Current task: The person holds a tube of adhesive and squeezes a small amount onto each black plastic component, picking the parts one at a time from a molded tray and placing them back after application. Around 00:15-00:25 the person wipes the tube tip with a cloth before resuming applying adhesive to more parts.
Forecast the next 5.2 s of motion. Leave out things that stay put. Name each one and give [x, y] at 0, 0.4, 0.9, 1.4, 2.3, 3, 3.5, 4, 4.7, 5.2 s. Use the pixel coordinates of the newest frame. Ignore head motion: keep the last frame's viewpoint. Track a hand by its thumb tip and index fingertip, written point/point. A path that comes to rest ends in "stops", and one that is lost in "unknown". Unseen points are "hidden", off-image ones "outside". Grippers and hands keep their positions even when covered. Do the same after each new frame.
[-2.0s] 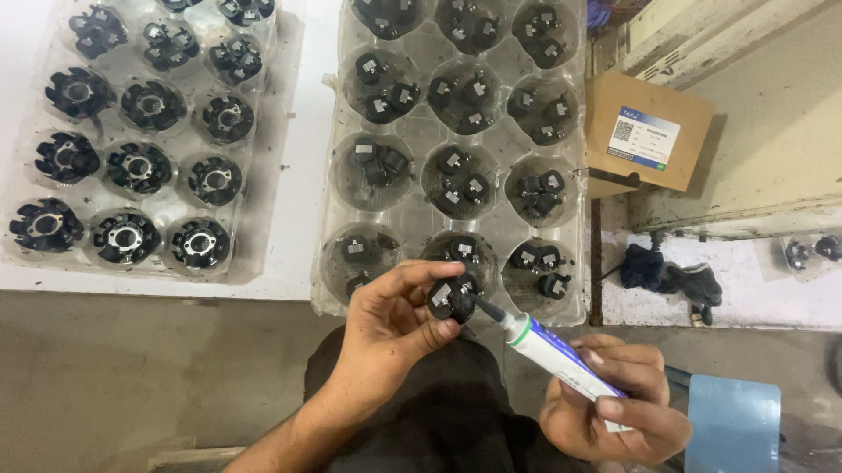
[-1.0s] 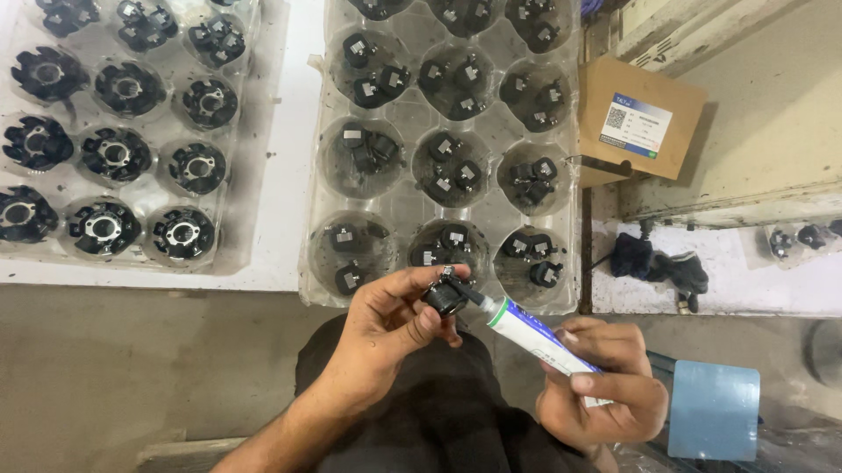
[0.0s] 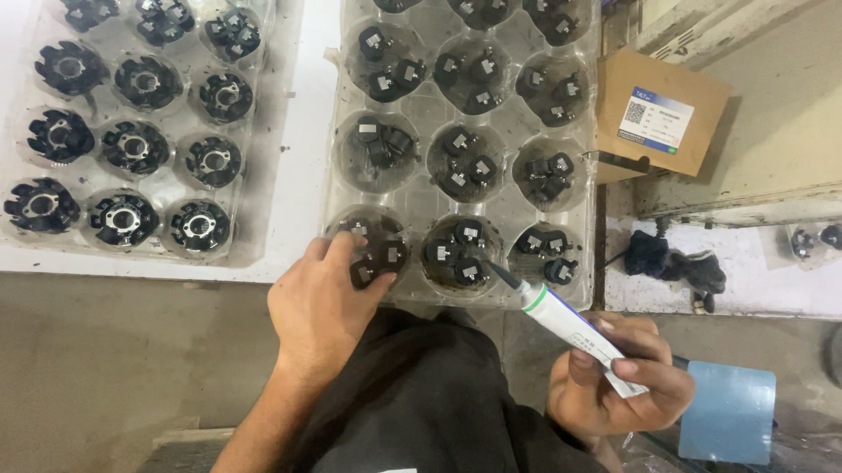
white and blue adhesive tube: [571, 326] [501, 306] [528, 346] [517, 347] [517, 345] [528, 335] [519, 317] [530, 308] [525, 257] [515, 263]
small black plastic component: [363, 273] [360, 274] [410, 294] [412, 294] [414, 286] [432, 281] [432, 273] [427, 263] [324, 220] [329, 230]
left hand: [386, 278]/[358, 246] [378, 274]/[348, 246] [430, 312]/[417, 241] [419, 310]/[420, 261] [422, 306]/[421, 250] [433, 303]/[442, 257] [429, 293]/[442, 253] [421, 281]/[436, 241] [338, 239]/[321, 197] [347, 245]/[325, 204]
right hand: [577, 341]/[627, 358] [501, 359]/[526, 359] [546, 358]/[594, 371] [529, 355]/[573, 374] [540, 365]/[566, 378] [545, 333]/[583, 360] [536, 323]/[569, 346] [545, 308]/[580, 332] [535, 260]/[568, 257] [522, 279]/[551, 269]

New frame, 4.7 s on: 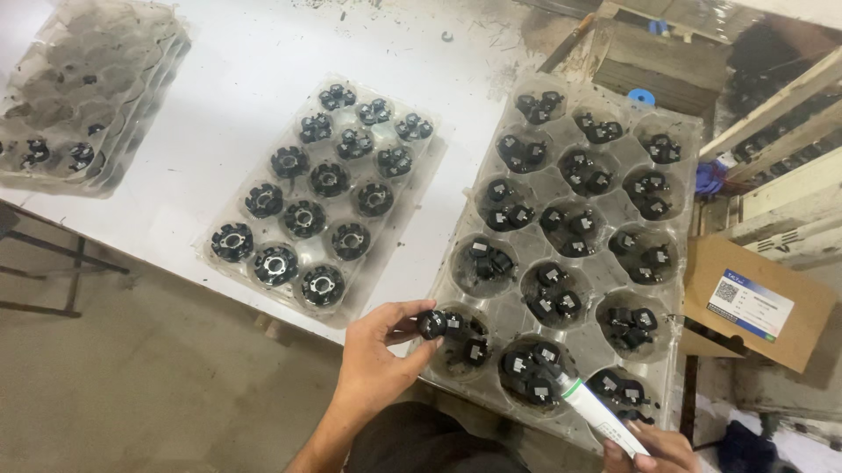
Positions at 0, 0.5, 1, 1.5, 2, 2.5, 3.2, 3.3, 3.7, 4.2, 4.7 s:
white and blue adhesive tube: [599, 417] [586, 419] [592, 445] [587, 439] [587, 428] [584, 433] [582, 450] [586, 448] [584, 434] [593, 445] [571, 465]
small black plastic component: [432, 323] [433, 332] [424, 347] [430, 354] [428, 352] stops
small black plastic component: [454, 323] [454, 323] [454, 323] [454, 323] [454, 323] [449, 329] [441, 312] [438, 305] [457, 355] [468, 380] [470, 381]
left hand: [433, 341]/[430, 304] [438, 349]/[431, 310] [431, 359]/[414, 330] [443, 369]/[418, 343] [445, 373]/[415, 347] [422, 332]/[458, 322] [421, 317]/[446, 298] [426, 315]/[440, 287] [458, 370]/[458, 326] [486, 394]/[485, 353] [477, 393]/[478, 346]
right hand: [608, 423]/[645, 431] [592, 439]/[626, 438] [598, 461]/outside [597, 456]/[636, 470] [598, 440]/[636, 446] [594, 450]/[630, 463] [595, 468]/outside [600, 465]/outside [591, 463]/[625, 466] [607, 472]/outside outside

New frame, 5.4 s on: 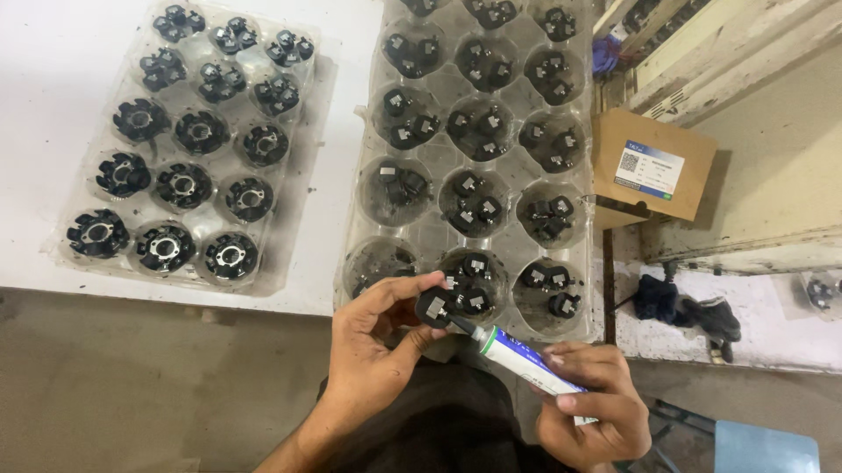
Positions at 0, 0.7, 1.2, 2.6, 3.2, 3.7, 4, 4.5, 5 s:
white and blue adhesive tube: [524, 364] [527, 363] [517, 362] [520, 340] [549, 324] [552, 281] [544, 275] [546, 283] [541, 301]
small black plastic component: [435, 307] [436, 305] [434, 303] [420, 295] [369, 252] [374, 242] [372, 242] [365, 247] [364, 248]
left hand: [437, 328]/[439, 276] [439, 327]/[439, 274] [443, 325]/[439, 274] [418, 315]/[423, 274] [353, 259]/[376, 241] [359, 243]/[383, 231] [358, 242]/[377, 235] [350, 250]/[378, 227] [343, 193]/[349, 157]
right hand: [546, 370]/[574, 387] [549, 370]/[575, 389] [538, 373]/[557, 391] [531, 342]/[565, 364] [557, 329]/[595, 351] [570, 274]/[548, 257] [538, 264]/[554, 253] [560, 275]/[526, 261] [550, 306]/[581, 315]

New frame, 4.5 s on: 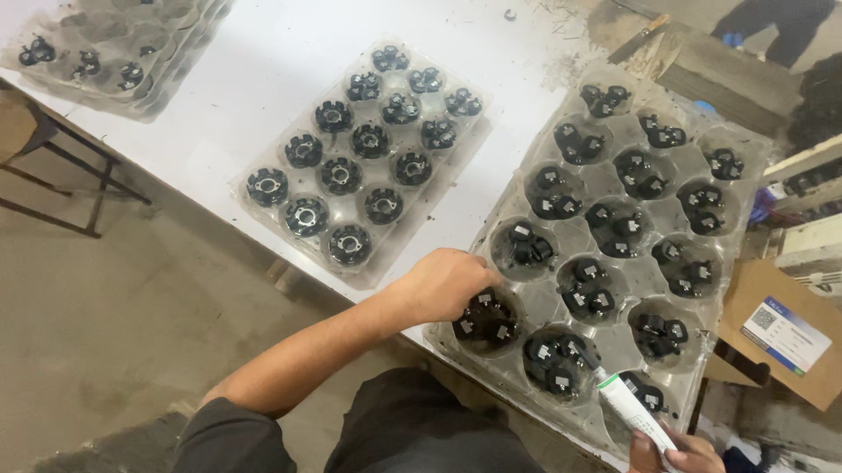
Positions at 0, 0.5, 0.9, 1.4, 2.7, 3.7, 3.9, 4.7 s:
white and blue adhesive tube: [634, 414] [636, 430] [634, 443] [634, 441] [628, 471] [624, 465] [622, 461] [636, 461]
small black plastic component: [524, 252] [524, 252] [534, 254] [525, 255] [557, 358] [552, 360] [549, 357] [562, 377]
left hand: [466, 296]/[500, 287] [491, 248]/[510, 221] [526, 264]/[530, 247] [521, 268]/[527, 233] [547, 378]/[575, 332] [545, 387]/[573, 335] [544, 384]/[569, 334] [556, 389]/[578, 365]
right hand: [656, 413]/[617, 380] [644, 440]/[679, 468] [635, 458]/outside [641, 458]/outside outside [632, 469]/outside [636, 466]/outside [646, 459]/outside

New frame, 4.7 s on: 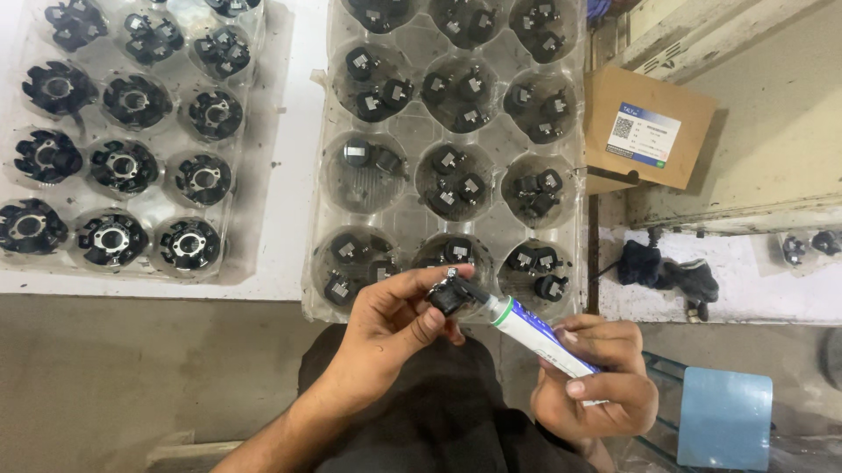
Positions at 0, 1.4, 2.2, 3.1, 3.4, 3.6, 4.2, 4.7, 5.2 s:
white and blue adhesive tube: [538, 338] [561, 342] [585, 344] [539, 368] [537, 369] [531, 367] [534, 364] [532, 360] [563, 375]
small black plastic component: [447, 294] [371, 195] [371, 204] stops
small black plastic component: [355, 154] hidden [327, 169] [431, 292] [433, 295] [434, 299] [440, 292] [440, 289] [457, 310]
left hand: [442, 314]/[460, 272] [344, 193]/[374, 172] [338, 189]/[315, 153] [450, 317]/[442, 260] [432, 314]/[444, 259] [430, 320]/[444, 263] [442, 320]/[451, 258] [441, 317]/[450, 256] [462, 336]/[470, 283]
right hand: [547, 330]/[583, 368] [567, 350]/[608, 372] [607, 361]/[623, 377] [543, 374]/[596, 404] [540, 368]/[592, 406] [537, 368]/[583, 403] [540, 362]/[577, 398] [538, 362]/[576, 395] [580, 380]/[620, 415]

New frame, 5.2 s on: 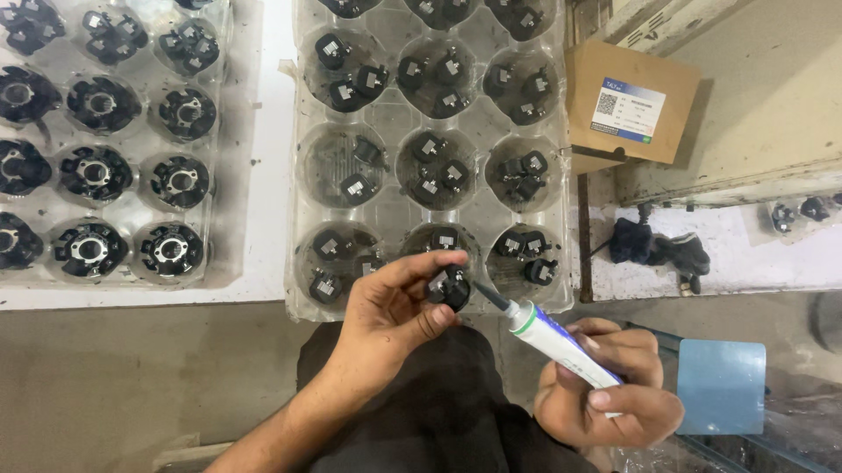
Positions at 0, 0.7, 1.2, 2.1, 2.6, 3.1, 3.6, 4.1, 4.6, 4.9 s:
white and blue adhesive tube: [556, 346] [532, 340] [535, 331] [554, 330] [576, 324] [545, 335] [527, 343] [532, 344] [530, 339] [550, 335]
small black plastic component: [447, 288] [442, 293] [425, 277] [351, 144] [337, 147] [318, 151] stops
small black plastic component: [367, 151] [367, 151] [367, 151] [367, 151] [360, 151] [423, 262] [433, 274] [433, 273] [431, 267] [446, 277]
left hand: [454, 314]/[459, 260] [442, 312]/[460, 269] [422, 297]/[427, 253] [370, 163]/[356, 143] [371, 177]/[351, 123] [435, 285]/[426, 230] [433, 300]/[441, 242] [442, 303]/[443, 242] [443, 296]/[442, 235] [452, 303]/[454, 249]
right hand: [574, 350]/[615, 381] [538, 340]/[576, 373] [544, 331]/[586, 363] [557, 336]/[603, 361] [583, 338]/[623, 351] [549, 338]/[599, 366] [544, 350]/[576, 375] [542, 337]/[578, 378] [543, 340]/[578, 376] [557, 339]/[596, 374]

